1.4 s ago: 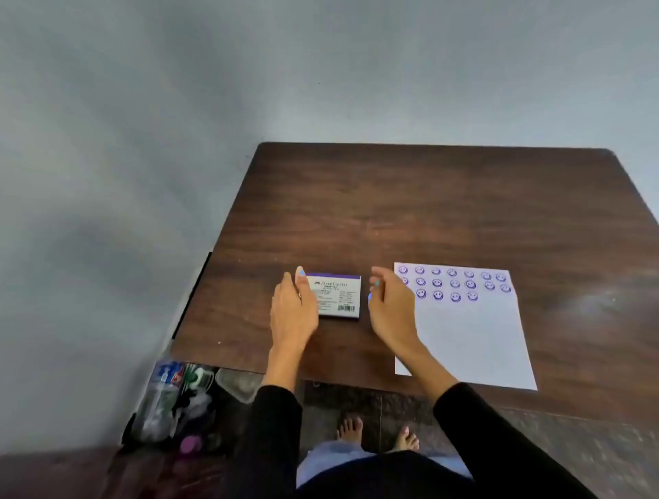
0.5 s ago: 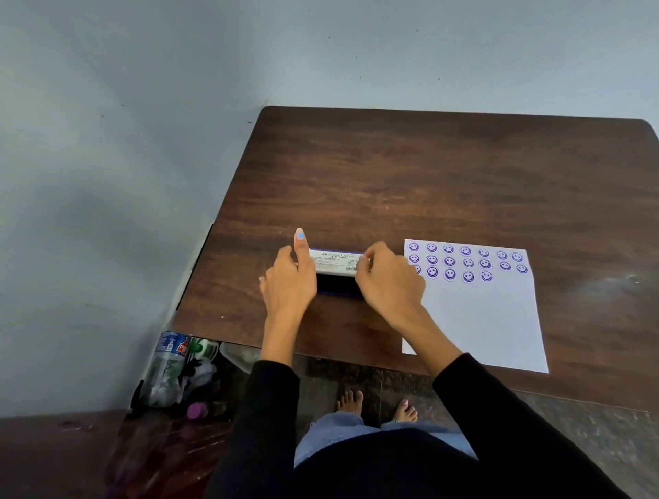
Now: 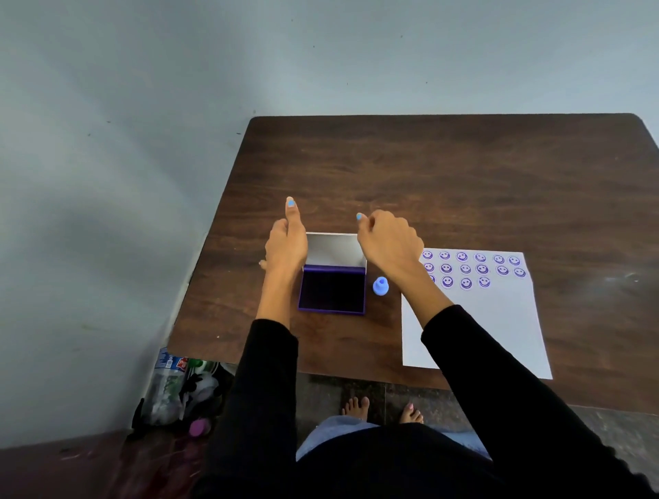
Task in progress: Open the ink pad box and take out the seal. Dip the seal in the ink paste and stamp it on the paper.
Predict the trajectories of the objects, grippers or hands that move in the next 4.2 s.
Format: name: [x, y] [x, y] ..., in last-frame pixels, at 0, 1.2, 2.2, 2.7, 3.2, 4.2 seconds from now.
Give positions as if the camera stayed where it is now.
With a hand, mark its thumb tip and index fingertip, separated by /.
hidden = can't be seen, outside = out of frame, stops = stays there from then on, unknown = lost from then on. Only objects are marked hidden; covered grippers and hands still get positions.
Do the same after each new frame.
small blue smiley stamp: [381, 285] [382, 279] [388, 273] [408, 239] [379, 238] [308, 300]
left hand: [285, 199]/[301, 232] [381, 284]/[366, 263] [390, 280]/[380, 273] [392, 296]/[382, 278] [363, 312]/[296, 265] [331, 312]/[289, 275]
right hand: [365, 212]/[372, 230] [380, 277]/[384, 273] [389, 267]/[389, 256] [415, 238]/[410, 228] [388, 235]/[378, 230] [309, 299]/[305, 283]

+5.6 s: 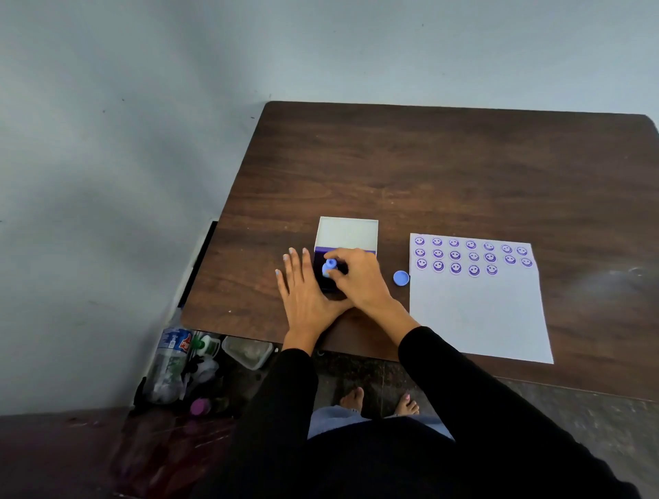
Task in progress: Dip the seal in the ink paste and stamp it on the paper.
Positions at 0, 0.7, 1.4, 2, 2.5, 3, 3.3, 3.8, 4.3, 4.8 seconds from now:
small blue smiley stamp: [329, 266] [537, 251] [529, 263] [520, 272] [512, 272] [511, 273] [512, 272] [519, 273] [605, 265] [633, 269]
left hand: [354, 292]/[303, 249] [421, 273]/[405, 242] [455, 281]/[436, 237] [456, 282]/[432, 237] [456, 282]/[431, 237] [454, 283]/[432, 238] [454, 283]/[431, 238] [455, 283]/[433, 236] [455, 283]/[435, 237] [411, 283]/[398, 259]
right hand: [330, 267]/[327, 254] [541, 248]/[544, 246] [534, 256]/[543, 251] [521, 268]/[534, 262] [510, 272]/[519, 261] [507, 271]/[520, 264] [508, 271]/[522, 264] [517, 269]/[529, 264] [605, 260]/[614, 263] [639, 261]/[636, 265]

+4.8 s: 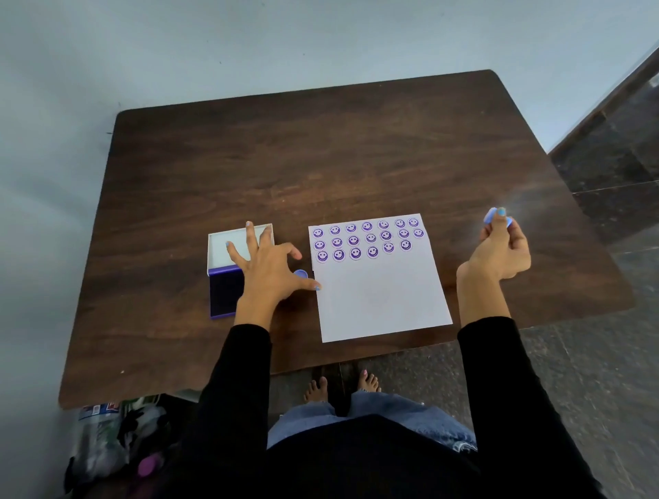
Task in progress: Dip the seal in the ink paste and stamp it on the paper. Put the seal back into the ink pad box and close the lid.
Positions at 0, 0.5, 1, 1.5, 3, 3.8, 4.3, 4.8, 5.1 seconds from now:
purple ink pad box with white hinged lid: [229, 263] [229, 263] [229, 263] [229, 263] [229, 263] [246, 263] [234, 263] [233, 288] [236, 293]
small blue smiley stamp: [497, 218] [493, 214] [354, 200] [291, 236] [291, 266] [287, 271] stops
round blue stamp cap: [301, 275] [297, 271] [290, 242] [285, 243] [295, 270] [297, 276] [297, 276] hidden hidden
left hand: [317, 281]/[300, 260] [307, 275]/[300, 265] [298, 246]/[288, 229] [291, 244]/[274, 226] [231, 244]/[224, 238] [196, 215]/[205, 238] [169, 212]/[190, 237] [154, 254]/[182, 278] [175, 270]/[200, 300]
right hand: [498, 212]/[497, 216] [496, 208]/[494, 211] [356, 201]/[361, 192] [290, 234]/[295, 224] [296, 262]/[289, 253] [255, 232]/[272, 211] [255, 217]/[256, 217] [272, 273]/[267, 279] [273, 291]/[272, 292]

